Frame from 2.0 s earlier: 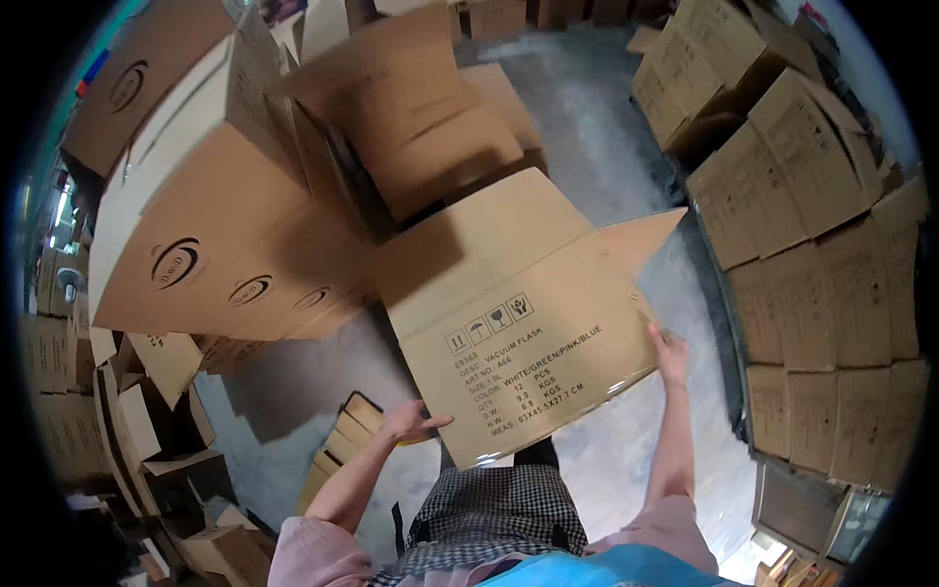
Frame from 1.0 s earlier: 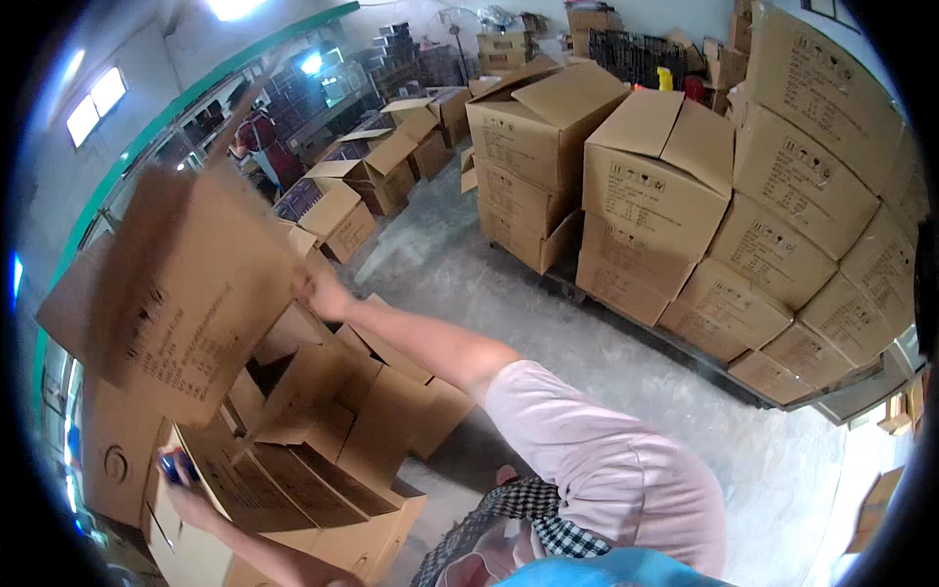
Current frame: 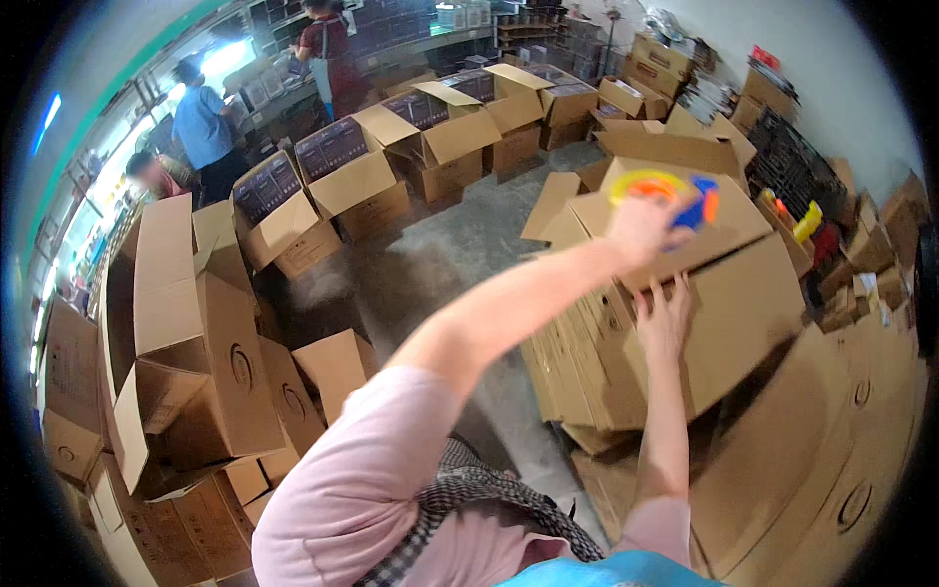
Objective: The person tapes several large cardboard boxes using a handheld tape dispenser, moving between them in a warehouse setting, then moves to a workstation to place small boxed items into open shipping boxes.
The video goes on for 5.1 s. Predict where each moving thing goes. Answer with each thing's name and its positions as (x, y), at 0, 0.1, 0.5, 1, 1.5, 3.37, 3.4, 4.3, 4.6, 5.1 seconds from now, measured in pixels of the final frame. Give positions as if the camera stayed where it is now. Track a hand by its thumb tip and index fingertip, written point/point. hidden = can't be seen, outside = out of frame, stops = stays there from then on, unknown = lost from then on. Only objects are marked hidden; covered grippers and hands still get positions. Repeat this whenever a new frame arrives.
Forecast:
blue and orange tape dispenser with yellow tape: (668, 201) (677, 230) (683, 237) (674, 229) (674, 229) hidden hidden hidden hidden hidden
empty open cardboard box: hidden hidden (631, 136) (631, 136) (631, 136) (631, 136) (631, 136) (647, 136) (655, 122) (653, 122)
left hand: (686, 236)/(689, 197) (678, 258)/(685, 233) (612, 193)/(629, 168) (422, 164)/(417, 164) (480, 127)/(476, 129) (586, 91)/(582, 93) (588, 91)/(585, 93) (596, 94)/(586, 85) stops
right hand: (641, 295)/(654, 277) (639, 305)/(649, 291) (604, 244)/(620, 243) (517, 135)/(521, 138) (555, 112)/(558, 116) (611, 128)/(607, 129) (611, 129)/(608, 131) (611, 128)/(610, 131) (653, 121)/(651, 122) (645, 121)/(647, 121)

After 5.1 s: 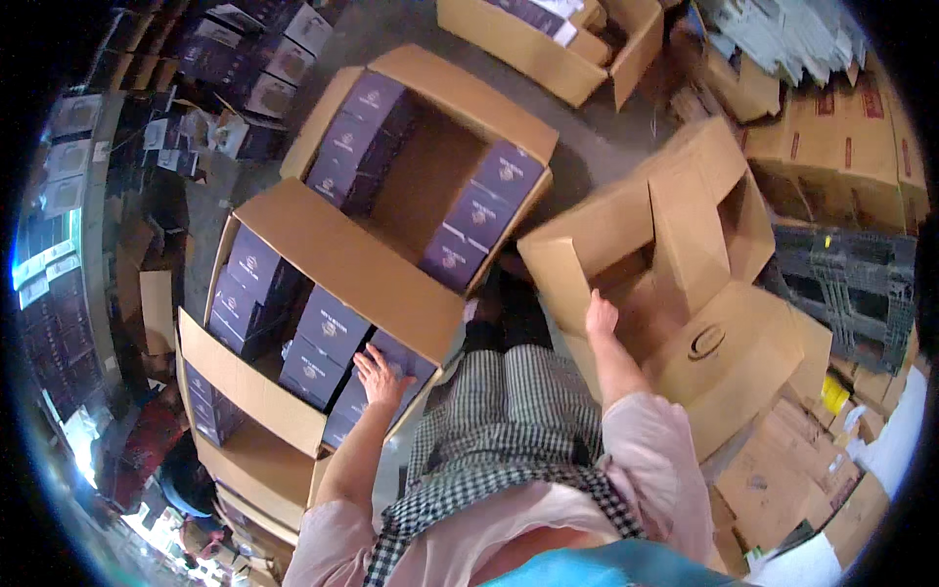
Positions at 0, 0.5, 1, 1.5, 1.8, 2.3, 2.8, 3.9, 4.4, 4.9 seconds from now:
empty open cardboard box: (616, 279) (620, 288) (619, 284) (634, 261) (558, 262) stops
left hand: (412, 381)/(366, 347) (409, 379)/(372, 339) (416, 381)/(375, 341) (423, 369)/(392, 347) (423, 358)/(394, 355) (478, 208)/(471, 230) (524, 203)/(524, 226) (277, 35)/(283, 46) (362, 34)/(376, 31) (254, 241)/(272, 241)
right hand: (589, 306)/(595, 294) (627, 353)/(632, 342) (626, 341)/(627, 333) (623, 340)/(624, 343) (662, 261)/(661, 262) (688, 35)/(684, 36) (653, 16)/(649, 16) outside (215, 16)/(215, 19) (199, 114)/(201, 120)

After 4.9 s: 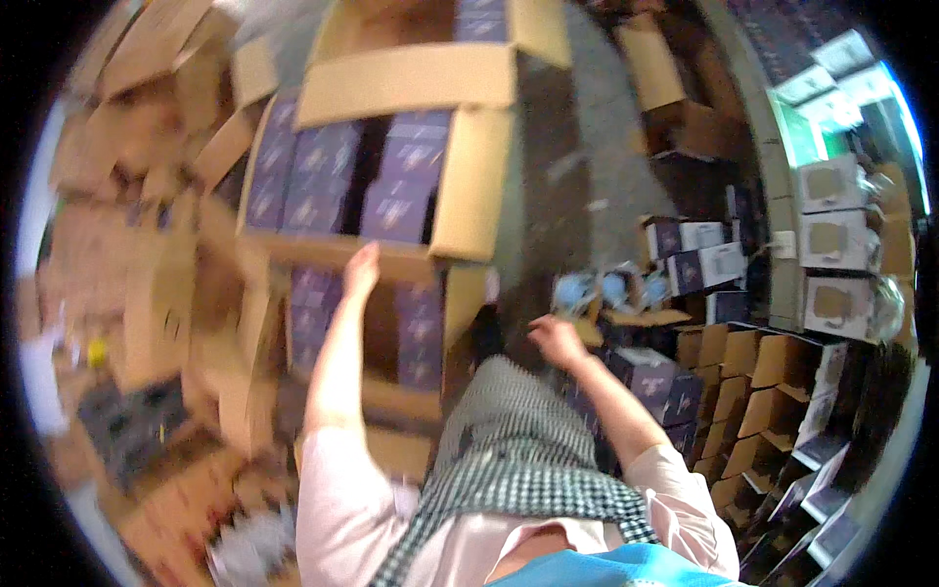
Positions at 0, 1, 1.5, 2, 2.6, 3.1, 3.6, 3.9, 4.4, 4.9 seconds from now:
purple and white vacuum flask box: (833, 186) (833, 186) (833, 186) (837, 174) (828, 143) (828, 125) (831, 131) stops
left hand: (372, 247)/(373, 248) (367, 204)/(338, 196) (587, 99)/(576, 93) (821, 120)/(818, 111) (842, 128)/(842, 122) (837, 105)/(836, 109) (841, 90)/(843, 112) (837, 98)/(829, 99) (825, 107)/(834, 106) (820, 106)/(832, 108)
right hand: (532, 336)/(533, 326) (508, 228)/(508, 222) (849, 175)/(866, 194) (858, 188)/(868, 198) (838, 132)/(845, 145) (844, 124)/(850, 135) (843, 130)/(851, 140) (838, 130)/(849, 140) (832, 134)/(845, 141) (832, 139)/(845, 142)

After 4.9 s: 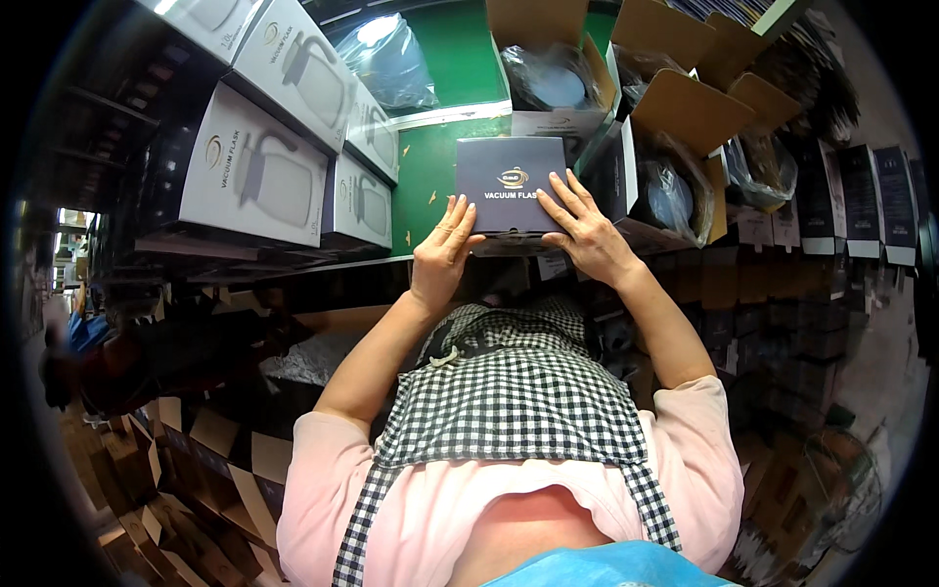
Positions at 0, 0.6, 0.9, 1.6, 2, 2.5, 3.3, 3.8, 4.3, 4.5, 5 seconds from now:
purple and white vacuum flask box: (512, 189) (489, 179) (446, 177) (469, 176) stops
purple and white vacuum flask box: (657, 197) (657, 197) (657, 197) (629, 202) (629, 202) (631, 202) (627, 210) (636, 216) (627, 210) (629, 209) (563, 179)
left hand: (478, 237)/(475, 207) (461, 204)/(434, 168) (404, 195)/(392, 163) (618, 211)/(601, 159) (650, 246)/(629, 201) (591, 223)/(594, 197) (582, 250)/(600, 219) (603, 243)/(613, 219) (606, 204)/(580, 155) (607, 205)/(575, 157) (526, 194)/(500, 162)
right hand: (547, 241)/(543, 193) (515, 234)/(525, 188) (528, 242)/(538, 204) (633, 177)/(644, 163) (710, 176)/(683, 175) (649, 254)/(663, 201) (647, 265)/(658, 213) (621, 274)/(620, 272) (616, 263)/(622, 241) (617, 262)/(626, 243) (593, 263)/(614, 211)

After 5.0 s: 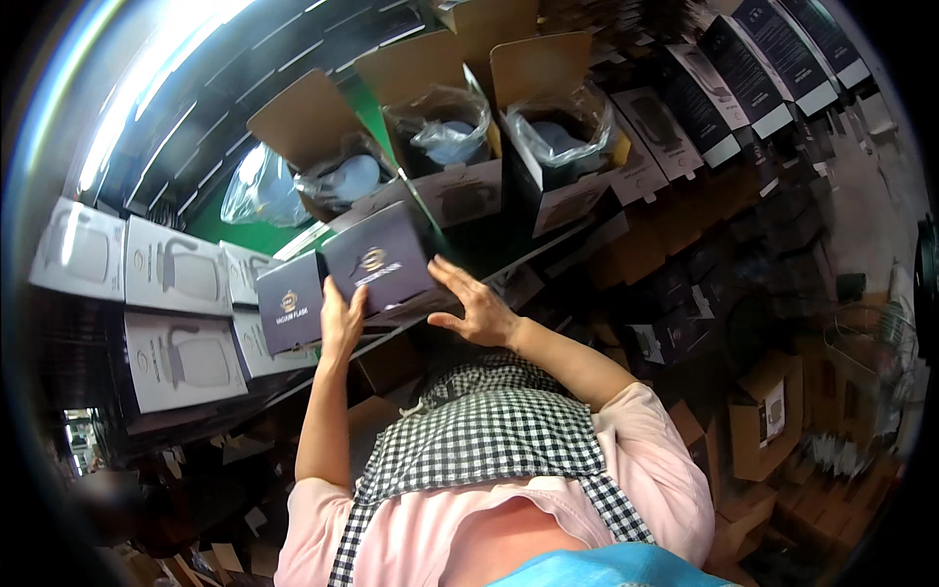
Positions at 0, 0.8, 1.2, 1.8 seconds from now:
purple and white vacuum flask box: (560, 158) (549, 196) stops
left hand: (367, 289)/(339, 271) (559, 221)/(522, 188) (550, 241)/(512, 194) (508, 241)/(505, 207)
right hand: (432, 326)/(436, 267) (534, 175)/(546, 156) (594, 188)/(584, 183) (570, 251)/(576, 196)

